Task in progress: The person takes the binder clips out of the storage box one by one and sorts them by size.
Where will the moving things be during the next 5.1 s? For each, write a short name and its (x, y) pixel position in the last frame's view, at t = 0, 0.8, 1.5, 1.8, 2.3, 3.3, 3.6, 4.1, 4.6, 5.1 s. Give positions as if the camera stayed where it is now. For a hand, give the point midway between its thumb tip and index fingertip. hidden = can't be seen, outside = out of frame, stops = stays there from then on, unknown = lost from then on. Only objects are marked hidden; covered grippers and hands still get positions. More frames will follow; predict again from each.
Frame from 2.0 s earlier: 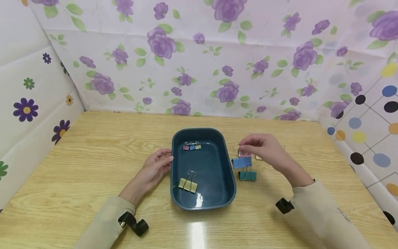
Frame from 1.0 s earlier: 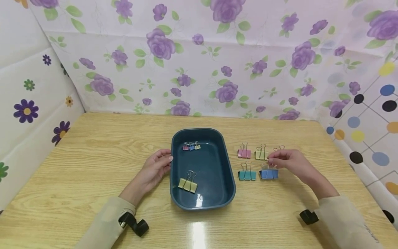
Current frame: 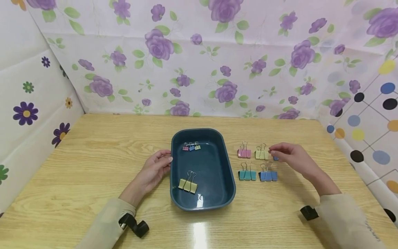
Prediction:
large yellow binder clip: (188, 185) (188, 185) (188, 185) (188, 185) (189, 184) (224, 146) (250, 148) (279, 156) (288, 168) (288, 176)
right hand: (266, 150) (228, 153) (190, 160) (186, 168) (185, 172) (221, 133) (245, 137) (276, 144) (283, 154) (283, 162)

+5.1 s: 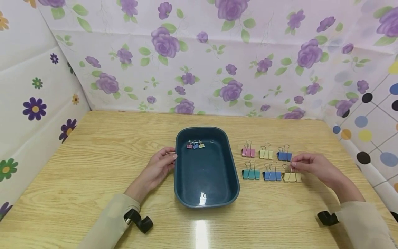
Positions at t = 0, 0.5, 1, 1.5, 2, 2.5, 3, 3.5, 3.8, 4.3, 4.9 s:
right hand: (287, 162) (288, 162) (291, 147) (250, 123) (211, 117) (198, 126) (197, 133) (198, 140) (199, 141) (196, 140) (195, 135)

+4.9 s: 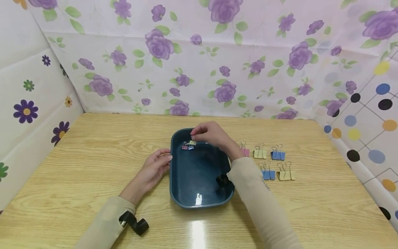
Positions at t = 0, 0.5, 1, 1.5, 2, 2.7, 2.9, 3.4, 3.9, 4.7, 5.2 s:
small yellow binder clip: (193, 142) (191, 147) (195, 149) (222, 158) (242, 176) (249, 193) stops
right hand: (190, 136) (187, 140) (192, 143) (219, 151) (237, 169) (244, 184) (244, 185) (246, 180) (238, 156) (194, 119) (187, 128)

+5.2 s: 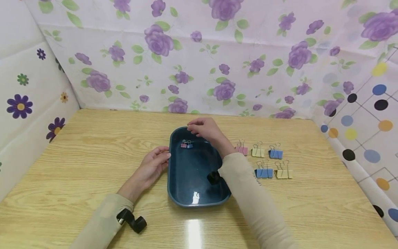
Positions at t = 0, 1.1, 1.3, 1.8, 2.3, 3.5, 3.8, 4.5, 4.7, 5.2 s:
small blue binder clip: (190, 145) (190, 145) (190, 146) (190, 146) (190, 138) (199, 151) (216, 162) (247, 178) (255, 183) (266, 188)
right hand: (186, 125) (189, 140) (188, 140) (188, 141) (187, 133) (196, 146) (212, 156) (244, 173) (250, 176) (261, 181)

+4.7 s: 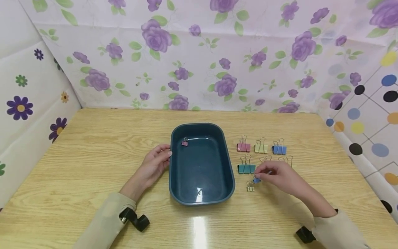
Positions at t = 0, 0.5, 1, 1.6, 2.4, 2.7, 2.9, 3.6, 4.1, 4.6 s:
small blue binder clip: (257, 181) (269, 186) (274, 190) stops
right hand: (252, 174) (264, 179) (269, 182) (267, 183) (266, 160) (251, 133) (232, 125) (195, 117) (184, 125) (184, 133)

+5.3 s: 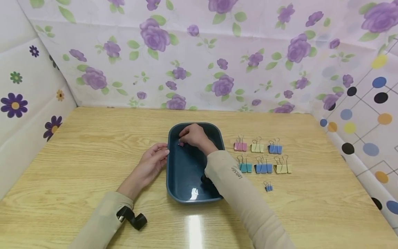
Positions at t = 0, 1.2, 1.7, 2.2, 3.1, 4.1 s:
small pink binder clip: (181, 143) (187, 124) (201, 135) (212, 144) (260, 162) (285, 184)
right hand: (178, 138) (184, 118) (197, 129) (209, 138) (256, 154) (278, 176)

